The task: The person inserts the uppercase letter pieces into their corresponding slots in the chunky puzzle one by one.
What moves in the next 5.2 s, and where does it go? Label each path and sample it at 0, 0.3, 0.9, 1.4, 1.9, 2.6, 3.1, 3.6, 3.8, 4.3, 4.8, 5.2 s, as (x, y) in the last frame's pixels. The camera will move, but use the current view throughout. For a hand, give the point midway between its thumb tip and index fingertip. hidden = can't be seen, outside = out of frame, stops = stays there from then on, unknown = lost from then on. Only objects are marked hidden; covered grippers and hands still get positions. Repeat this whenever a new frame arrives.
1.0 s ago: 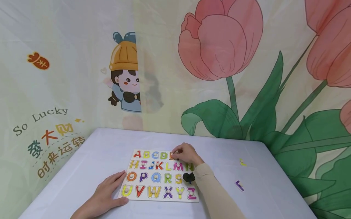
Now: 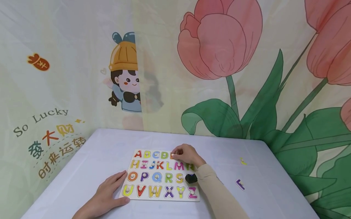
yellow letter L piece: (243, 161) (243, 161) (243, 161) (243, 161) (243, 161) (243, 161) (239, 161) (224, 159) (218, 160) (202, 165) (187, 168) (176, 169)
right hand: (171, 156) (172, 154) (200, 157) (235, 156) (243, 159) (241, 161) (238, 161) (222, 158) (217, 160) (200, 164) (185, 169) (173, 169)

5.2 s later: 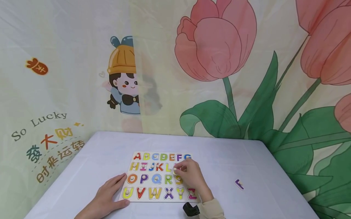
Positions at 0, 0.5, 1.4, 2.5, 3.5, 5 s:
yellow letter L piece: (175, 170) (169, 168) stops
right hand: (172, 170) (166, 169) (165, 167) (164, 167) (192, 155) (239, 183)

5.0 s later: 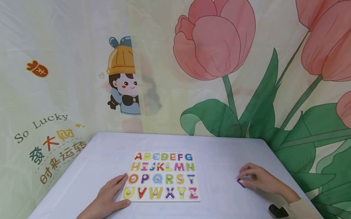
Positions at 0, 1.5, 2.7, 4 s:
purple letter F piece: (241, 182) (215, 170) (180, 157) (180, 157)
right hand: (240, 182) (215, 171) (179, 157) (178, 157)

